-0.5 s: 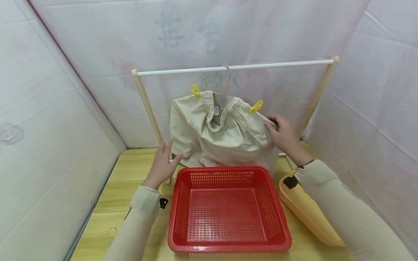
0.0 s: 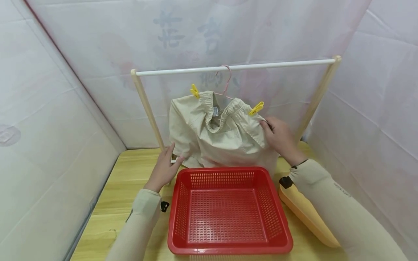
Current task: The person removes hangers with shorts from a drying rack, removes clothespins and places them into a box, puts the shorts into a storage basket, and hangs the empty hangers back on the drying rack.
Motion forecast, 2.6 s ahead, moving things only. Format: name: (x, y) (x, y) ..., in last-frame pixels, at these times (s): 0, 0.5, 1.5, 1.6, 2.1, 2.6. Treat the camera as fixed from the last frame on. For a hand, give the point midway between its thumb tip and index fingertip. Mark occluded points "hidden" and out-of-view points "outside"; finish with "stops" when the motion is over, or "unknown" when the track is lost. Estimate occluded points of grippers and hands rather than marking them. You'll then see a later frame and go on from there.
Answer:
beige shorts: (225, 138) (221, 136) (225, 129) stops
pink wire hanger: (223, 94) (224, 94) (241, 82) stops
yellow clothespin: (257, 109) (257, 109) (272, 105) stops
yellow clothespin: (195, 91) (195, 92) (207, 79) stops
left hand: (184, 149) (183, 145) (181, 146) (180, 146) (173, 131) (186, 123)
right hand: (270, 125) (269, 123) (283, 120) stops

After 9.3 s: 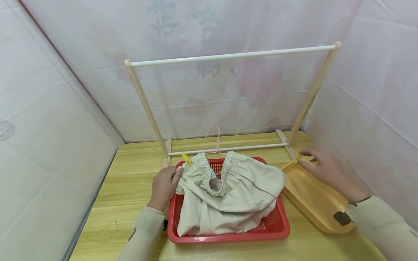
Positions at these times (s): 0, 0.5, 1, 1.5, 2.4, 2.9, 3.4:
yellow clothespin: (296, 159) (299, 173) (297, 180) (295, 184) (295, 189) stops
right hand: (307, 159) (305, 170) (303, 175) (302, 179) (302, 177) (293, 148) (276, 147)

